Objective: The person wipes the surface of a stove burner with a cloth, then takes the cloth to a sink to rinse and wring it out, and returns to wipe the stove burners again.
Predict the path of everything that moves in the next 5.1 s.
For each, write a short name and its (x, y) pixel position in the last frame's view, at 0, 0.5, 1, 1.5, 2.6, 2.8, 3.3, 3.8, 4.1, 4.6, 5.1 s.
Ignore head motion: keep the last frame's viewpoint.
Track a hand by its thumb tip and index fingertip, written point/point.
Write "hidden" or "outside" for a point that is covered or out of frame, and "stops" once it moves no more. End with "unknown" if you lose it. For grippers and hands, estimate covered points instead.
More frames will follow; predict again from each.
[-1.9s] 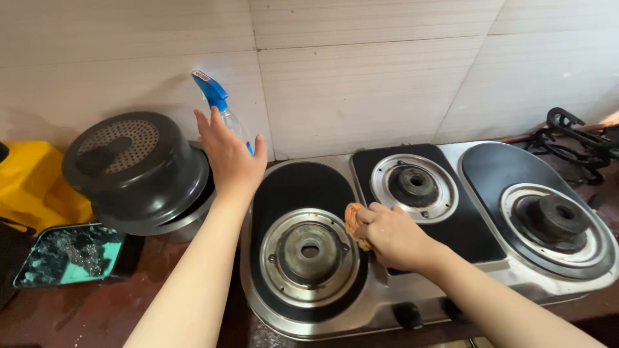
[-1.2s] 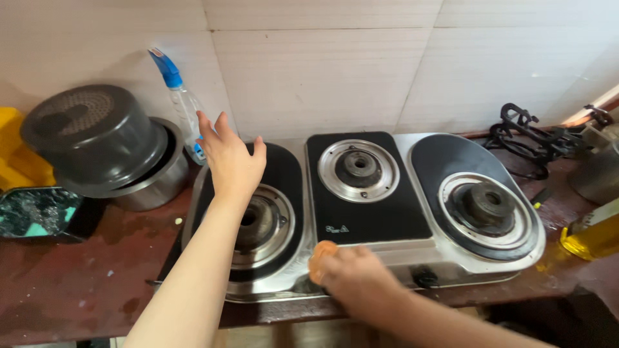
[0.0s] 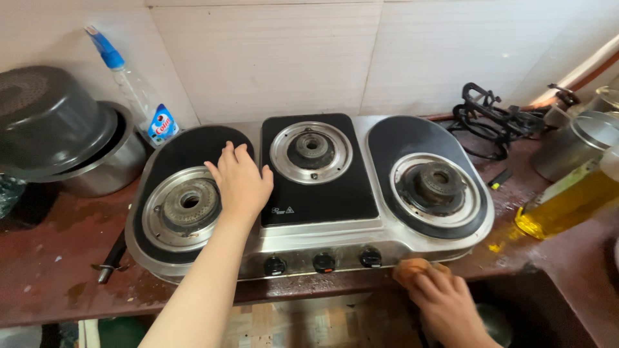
orange cloth: (411, 271) (398, 253) (383, 200) (466, 222) (404, 144) (443, 153) (418, 117) (365, 131) (388, 116) (355, 115) (370, 155)
left hand: (265, 168)/(244, 148) (264, 165)/(243, 144) (285, 148)/(264, 126) (284, 145)/(263, 125) (276, 132)/(256, 107) (279, 135)/(261, 112) (274, 143)/(255, 118) (271, 144)/(252, 122) (270, 145)/(250, 123) (260, 144)/(241, 122) (270, 144)/(250, 120)
right hand: (416, 299)/(404, 277) (400, 280)/(390, 264) (391, 222)/(382, 209) (485, 243)/(477, 240) (410, 159)/(400, 157) (453, 165)/(444, 159) (424, 133)/(429, 121) (377, 138)/(367, 141) (398, 120)/(389, 125) (358, 125)/(353, 127) (383, 163)/(381, 172)

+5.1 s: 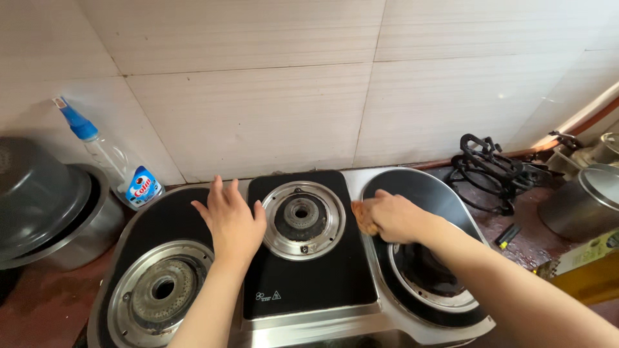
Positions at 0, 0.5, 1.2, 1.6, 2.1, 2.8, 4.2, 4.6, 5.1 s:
orange cloth: (364, 216) (353, 168) (383, 173) (376, 229) (334, 243) outside hidden hidden hidden
left hand: (255, 207)/(233, 184) (238, 211)/(215, 189) (207, 226)/(182, 205) (246, 219)/(223, 195) (214, 243)/(197, 225) outside/(488, 317) unknown
right hand: (377, 224)/(376, 235) (361, 184)/(350, 185) (377, 187)/(378, 178) (377, 252)/(375, 251) (330, 243)/(316, 241) outside/(511, 323) unknown

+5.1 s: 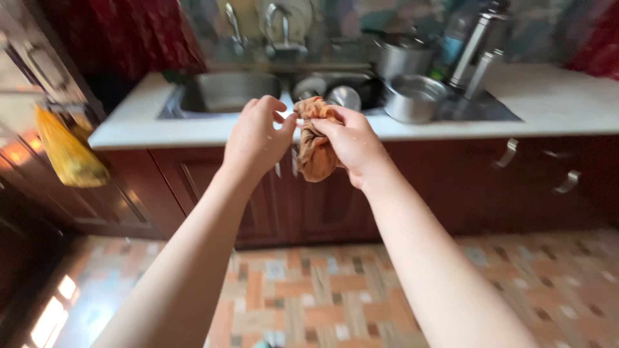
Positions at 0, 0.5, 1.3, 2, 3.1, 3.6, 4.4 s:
orange cloth: (315, 140) (480, 148) outside outside outside outside outside
chrome tap handle: (270, 49) (270, 49) outside outside outside stops
left hand: (290, 115)/(280, 110) (459, 134)/(444, 132) outside outside outside outside outside
right hand: (307, 117)/(304, 108) (483, 132)/(476, 126) outside outside outside outside outside

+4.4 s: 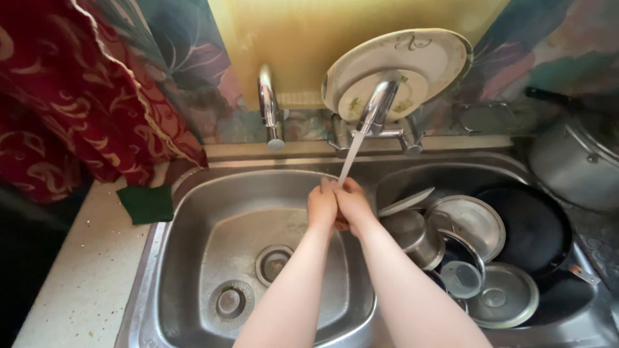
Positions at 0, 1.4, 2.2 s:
orange cloth: (339, 218) (343, 200) (340, 223)
right hand: (329, 189)/(329, 184) (341, 178)/(338, 182) (336, 170)/(335, 183)

